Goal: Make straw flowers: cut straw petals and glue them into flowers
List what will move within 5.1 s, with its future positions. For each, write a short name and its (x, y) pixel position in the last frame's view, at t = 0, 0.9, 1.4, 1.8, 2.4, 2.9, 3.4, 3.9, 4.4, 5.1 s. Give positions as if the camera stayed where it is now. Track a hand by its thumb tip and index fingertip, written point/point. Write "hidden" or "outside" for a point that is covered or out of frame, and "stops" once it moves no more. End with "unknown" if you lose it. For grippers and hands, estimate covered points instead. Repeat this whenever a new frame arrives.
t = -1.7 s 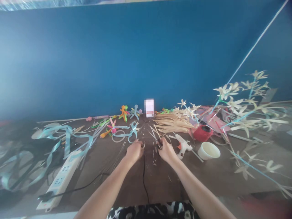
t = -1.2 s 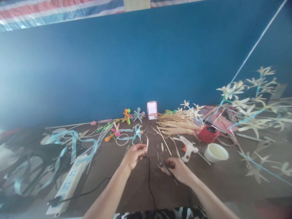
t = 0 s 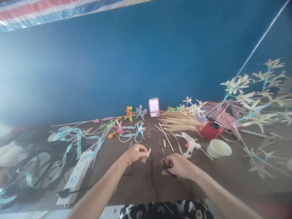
black-handled scissors: (164, 167) (162, 171) (172, 149) (172, 146) (174, 142) (170, 145) (169, 144) (167, 144) (165, 163) (165, 166)
short straw petal piece: (149, 152) (146, 154) (154, 147) (161, 151) (163, 153) (161, 156) (161, 157) (162, 158) (155, 150) (157, 150)
left hand: (149, 155)/(148, 157) (146, 157)/(146, 158) (152, 147)/(150, 146) (159, 151)/(160, 152) (153, 150)/(156, 153) (159, 156)/(159, 158) (157, 159)/(156, 160) (162, 158)/(162, 160) (154, 151)/(154, 152) (157, 151)/(156, 152)
right hand: (164, 174)/(171, 170) (163, 181)/(170, 174) (167, 154)/(168, 151) (164, 150)/(167, 148) (168, 151)/(169, 147) (166, 154)/(167, 150) (164, 154)/(164, 150) (165, 156)/(165, 152) (164, 170)/(164, 168) (162, 173)/(165, 173)

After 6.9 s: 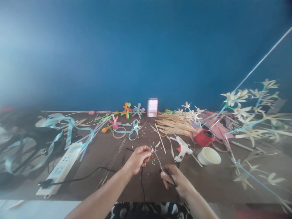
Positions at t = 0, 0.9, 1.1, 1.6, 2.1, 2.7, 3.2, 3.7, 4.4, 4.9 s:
short straw petal piece: (151, 151) (152, 155) (151, 154) (150, 153) (151, 153) (150, 152) (151, 152) (150, 151) (150, 153) (150, 157)
right hand: (162, 173)/(164, 180) (164, 175)/(169, 179) (163, 175)/(169, 179) (161, 175)/(167, 178) (161, 174)/(167, 178) (160, 173)/(167, 177) (160, 173)/(166, 176) (160, 173)/(166, 176) (162, 175)/(170, 175) (164, 179)/(173, 176)

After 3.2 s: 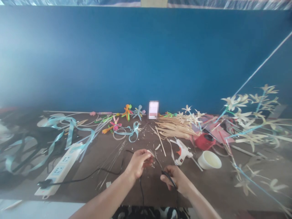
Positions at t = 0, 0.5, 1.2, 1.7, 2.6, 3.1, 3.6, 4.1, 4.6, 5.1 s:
black-handled scissors: (163, 171) (164, 172) (165, 172) (166, 174) (169, 165) (185, 170) (183, 168) (180, 159) (175, 149) (165, 147)
short straw petal piece: (151, 154) (151, 154) (150, 155) (151, 159) (151, 146) hidden hidden hidden hidden hidden
long flat straw strip: (157, 130) (157, 130) (157, 130) (157, 130) (157, 130) (157, 130) (158, 129) (160, 132) (158, 131) (158, 145)
left hand: (151, 154)/(150, 156) (151, 155)/(150, 156) (152, 159)/(151, 159) (152, 161)/(151, 161) (152, 148)/(152, 146) unknown
right hand: (160, 176)/(166, 179) (161, 176)/(166, 179) (162, 178)/(170, 179) (164, 182)/(173, 179) (165, 174)/(167, 176) (182, 179)/(180, 182) (181, 178)/(180, 183) (175, 162)/(175, 161) (170, 151)/(170, 150) (159, 151)/(164, 149)

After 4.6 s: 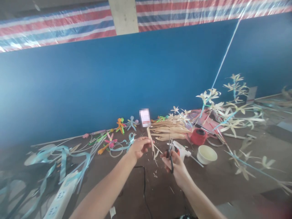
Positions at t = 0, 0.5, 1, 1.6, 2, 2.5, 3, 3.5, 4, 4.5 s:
black-handled scissors: (170, 153) (160, 155) (163, 155) (164, 156) (159, 158) (159, 159) (156, 161) (158, 161) stops
long flat straw strip: (151, 140) (152, 154) (155, 160) (158, 162) (151, 156) (149, 159) (149, 161) (149, 162) (151, 162) (148, 162)
left hand: (151, 141)/(152, 142) (152, 155)/(150, 155) (146, 154)/(146, 155) unknown
right hand: (164, 157)/(166, 156) (155, 160)/(160, 157) (157, 163)/(160, 159) (159, 164)/(162, 161) (154, 165)/(159, 161) (154, 166)/(159, 164) (151, 170)/(156, 166) (152, 168)/(156, 165) stops

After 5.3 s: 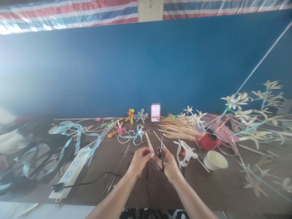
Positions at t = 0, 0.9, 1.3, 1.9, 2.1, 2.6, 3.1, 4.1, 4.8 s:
black-handled scissors: (162, 153) (193, 135) (147, 144) (153, 152) (155, 152) (157, 154) (161, 153) (167, 156) (165, 175)
long flat straw strip: (150, 146) (127, 146) (121, 136) (139, 145) (143, 146) (146, 149) (144, 154) (152, 152) (145, 147)
left hand: (154, 155)/(153, 154) (128, 148)/(127, 149) (124, 149)/(125, 148) (144, 151)/(143, 153) (149, 154)/(148, 156) (150, 156)/(151, 157) (149, 155)/(150, 156) (146, 149)/(150, 149) (148, 150)/(148, 152)
right hand: (155, 159)/(160, 156) (179, 145)/(177, 141) (141, 145)/(146, 142) (146, 157)/(150, 154) (148, 157)/(153, 155) (150, 159)/(154, 157) (153, 158)/(157, 157) (159, 159)/(162, 158) (161, 178)/(166, 181)

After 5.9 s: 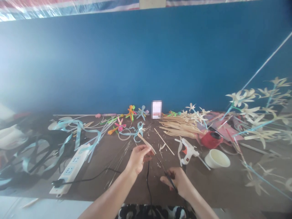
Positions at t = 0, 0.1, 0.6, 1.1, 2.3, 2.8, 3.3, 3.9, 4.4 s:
black-handled scissors: (166, 173) (166, 173) (167, 174) (167, 174) (166, 174) (166, 173) (177, 157) (168, 151) (167, 152)
long flat straw strip: (147, 144) (147, 144) (148, 145) (151, 146) (151, 148) (152, 149) (152, 148) (155, 150) (155, 150)
left hand: (151, 148)/(151, 150) (150, 148)/(151, 149) (149, 146)/(151, 150) (149, 145)/(151, 147) (150, 146)/(151, 150) (151, 147)/(152, 150) (151, 147)/(152, 148) (158, 153)/(157, 151) (155, 152)/(156, 151)
right hand: (162, 177)/(170, 181) (161, 177)/(170, 182) (162, 178)/(172, 182) (163, 179)/(172, 182) (161, 176)/(170, 180) (160, 176)/(170, 179) (171, 161)/(169, 161) (161, 157)/(162, 155) (160, 158)/(163, 157)

